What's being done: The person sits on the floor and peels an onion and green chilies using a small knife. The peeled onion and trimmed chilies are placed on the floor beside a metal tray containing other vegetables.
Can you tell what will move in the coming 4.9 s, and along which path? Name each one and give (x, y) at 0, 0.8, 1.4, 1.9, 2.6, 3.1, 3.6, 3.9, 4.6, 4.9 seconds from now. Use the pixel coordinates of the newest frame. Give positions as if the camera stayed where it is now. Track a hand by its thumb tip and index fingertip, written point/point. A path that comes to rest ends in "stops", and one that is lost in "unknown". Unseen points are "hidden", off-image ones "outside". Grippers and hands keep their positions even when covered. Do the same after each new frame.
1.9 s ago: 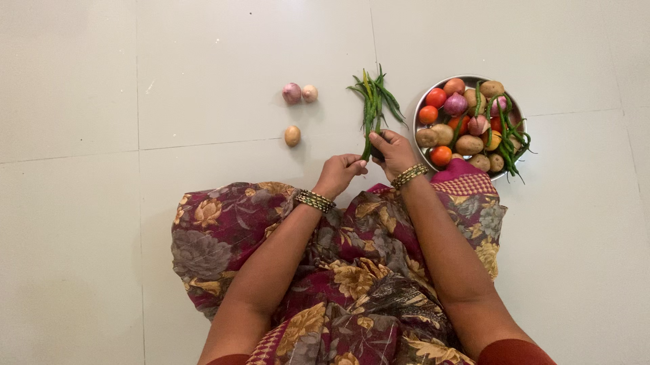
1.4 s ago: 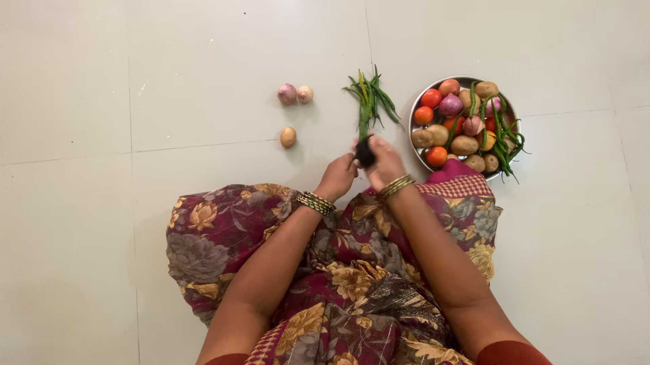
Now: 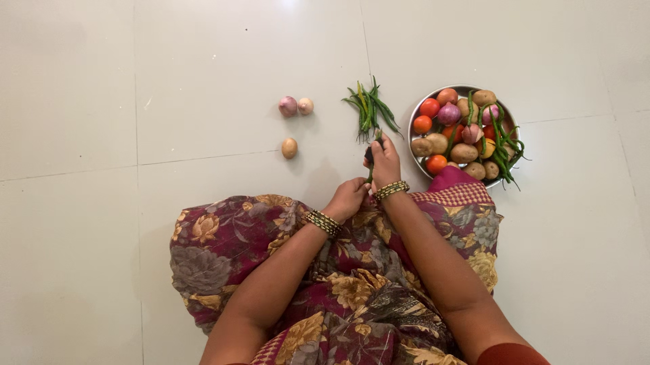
small black scrub pad: (370, 154) (349, 158) (386, 143) (348, 156) (397, 134) (348, 153) (369, 141) (394, 133) (369, 148) (392, 132)
bunch of green chilies: (374, 157) (361, 146) (370, 155) (351, 142) (377, 158) (352, 139) (366, 151) (377, 154) (369, 145) (382, 155)
left hand: (369, 183)/(373, 189) (357, 169)/(360, 181) (366, 175)/(370, 186) (349, 165)/(353, 176) (370, 177)/(365, 194) (349, 164)/(346, 172) (362, 170)/(355, 182) (366, 174)/(358, 183) (365, 165)/(360, 174) (372, 174)/(362, 183)
right hand: (375, 142)/(374, 132) (356, 151)/(349, 150) (397, 135)/(390, 132) (347, 158)/(345, 155) (397, 133)/(396, 130) (352, 150)/(342, 156) (368, 139)/(361, 138) (393, 128)/(386, 126) (368, 140)/(362, 141) (392, 128)/(387, 130)

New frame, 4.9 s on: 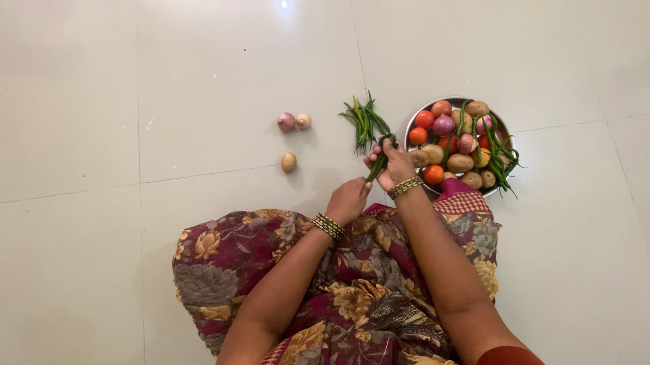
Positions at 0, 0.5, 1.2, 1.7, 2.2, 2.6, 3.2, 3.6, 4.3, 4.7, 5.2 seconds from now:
small black scrub pad: (387, 142) (354, 163) (387, 142) (348, 162) (365, 157) (386, 144) (359, 166) (361, 162) (398, 145) (351, 167) (366, 158)
bunch of green chilies: (379, 164) (355, 150) (378, 167) (346, 147) (364, 156) (378, 166) (349, 148) (359, 153) (374, 163) (353, 151) (365, 158)
left hand: (369, 183)/(361, 192) (351, 169)/(352, 180) (371, 186)/(363, 197) (346, 166)/(351, 178) (362, 177)/(359, 189) (371, 183)/(366, 194) (349, 168)/(350, 181) (357, 175)/(354, 185) (366, 183)/(362, 196) (349, 170)/(351, 182) (360, 176)/(357, 189)
right hand: (387, 137)/(383, 140) (352, 160)/(344, 163) (385, 138)/(378, 137) (350, 162)/(342, 159) (362, 155)/(356, 156) (383, 141)/(379, 141) (363, 150)/(353, 156) (355, 155)/(349, 156) (403, 134)/(392, 135) (347, 162)/(341, 166) (363, 151)/(359, 153)

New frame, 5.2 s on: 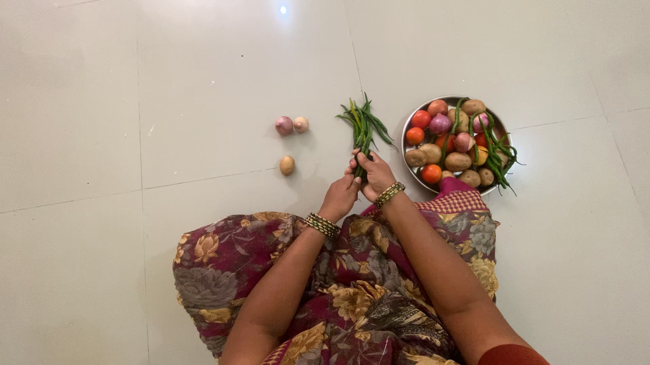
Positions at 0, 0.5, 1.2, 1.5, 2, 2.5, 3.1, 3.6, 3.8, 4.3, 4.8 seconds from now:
small black scrub pad: (364, 159) (385, 144) (354, 167) (363, 157) (394, 146) (353, 169) (370, 154) (372, 161) (351, 172) (366, 158) (395, 148)
bunch of green chilies: (363, 159) (374, 166) (355, 156) (361, 159) (378, 167) (354, 153) (368, 162) (355, 156) (351, 153) (364, 161) (377, 166)
left hand: (358, 177)/(355, 190) (365, 185)/(358, 196) (353, 177)/(353, 188) (360, 179)/(357, 192) (368, 187)/(364, 200) (351, 175)/(355, 183) (361, 180)/(357, 193) (353, 174)/(352, 188) (347, 173)/(349, 181) (359, 181)/(355, 190) (366, 188)/(359, 199)
right hand: (360, 151)/(356, 154) (383, 139)/(378, 140) (349, 165)/(343, 165) (360, 156)/(354, 157) (396, 141)/(390, 139) (348, 161)/(343, 165) (368, 147)/(363, 149) (380, 142)/(370, 145) (346, 165)/(341, 167) (363, 152)/(357, 153) (400, 136)/(393, 135)

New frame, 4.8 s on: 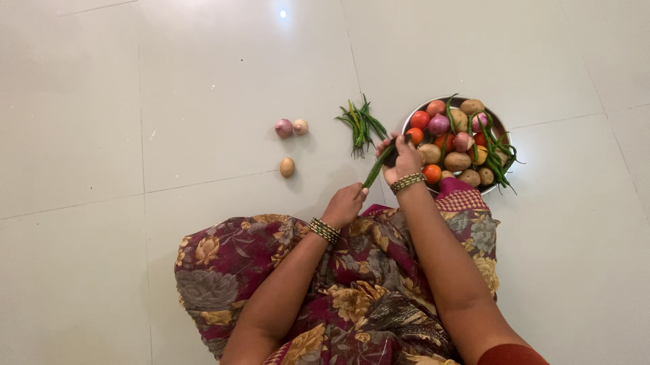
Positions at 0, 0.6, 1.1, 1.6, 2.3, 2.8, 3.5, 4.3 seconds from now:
small black scrub pad: (395, 149) (353, 170) (367, 156) (390, 154) (356, 170) (366, 160) (372, 164) (361, 163)
bunch of green chilies: (378, 166) (355, 156) (365, 164) (375, 166) (358, 156) (364, 162) (351, 155) (359, 162)
left hand: (366, 189)/(359, 199) (353, 177)/(351, 188) (361, 181)/(356, 192) (364, 188)/(359, 200) (355, 178)/(353, 190) (359, 181)/(356, 193) (350, 176)/(352, 189) (359, 185)/(354, 193)
right hand: (400, 136)/(393, 136) (351, 161)/(347, 164) (366, 149)/(360, 151) (396, 140)/(389, 139) (352, 161)/(349, 163) (363, 153)/(358, 156) (376, 147)/(366, 143) (356, 162)/(350, 163)

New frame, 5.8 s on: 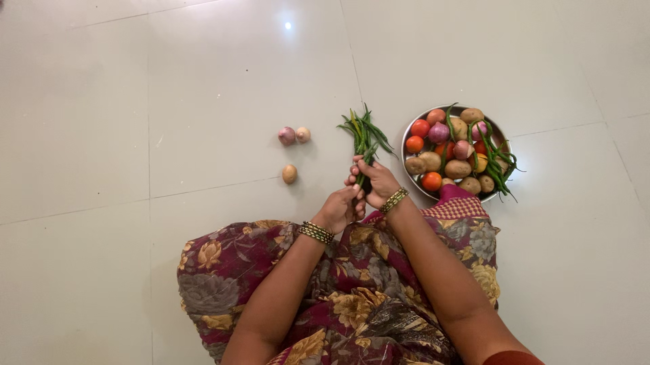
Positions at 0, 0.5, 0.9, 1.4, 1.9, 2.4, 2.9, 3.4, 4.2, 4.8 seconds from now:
small black scrub pad: (366, 171) (389, 167) (362, 190) (383, 168) (409, 158) (367, 180) (376, 175) (383, 123) (483, 139) (464, 145)
bunch of green chilies: (366, 169) (363, 177) (365, 177) (372, 182) (372, 185) (367, 171) (368, 172) (376, 121) (378, 130) (378, 130)
left hand: (357, 185)/(359, 197) (360, 195)/(362, 206) (366, 193)/(370, 203) (376, 198)/(372, 207) (375, 197)/(369, 207) (366, 186)/(362, 194) (364, 192)/(357, 198) (367, 224)/(369, 213) (364, 232)/(371, 219) (359, 237)/(370, 226)
right hand: (361, 160)/(357, 160) (401, 151)/(391, 152) (360, 191)/(354, 190) (377, 166)/(371, 167) (418, 145)/(410, 142) (362, 164)/(359, 166) (363, 177)/(366, 180) (376, 133)/(384, 124) (478, 142)/(482, 135) (464, 146)/(468, 134)

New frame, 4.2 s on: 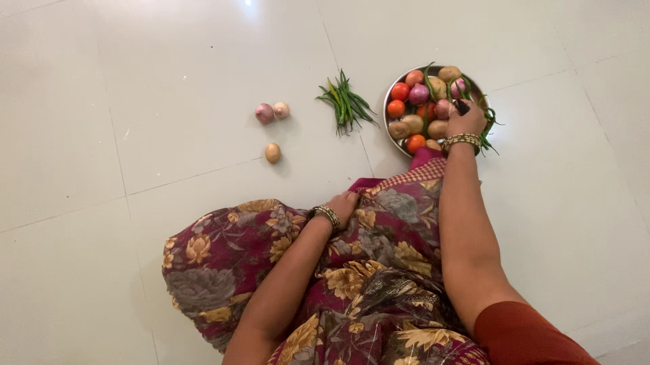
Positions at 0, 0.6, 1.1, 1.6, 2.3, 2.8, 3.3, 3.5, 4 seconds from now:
small black scrub pad: (460, 106) (440, 114) (424, 121) (440, 102) (445, 110) (484, 119) (489, 114) (491, 111) (496, 105)
bunch of long green chilies: (472, 113) (472, 113) (472, 113) (472, 113) (472, 113) (471, 106) (482, 98) (487, 95) (502, 85)
left hand: (347, 212)/(354, 198) (343, 217)/(354, 205) (353, 214)/(349, 213) (342, 222)/(343, 216) (347, 219)/(345, 214) (351, 215)/(346, 211) (340, 222)/(344, 211) (340, 222)/(343, 213) (357, 205)/(347, 205)
right hand: (455, 110)/(459, 102) (440, 115)/(444, 103) (427, 129)/(428, 111) (439, 104)/(447, 101) (438, 112)/(447, 114) (477, 119)/(483, 116) (448, 121)/(465, 114) (458, 113)/(462, 112) (485, 95)/(490, 96)

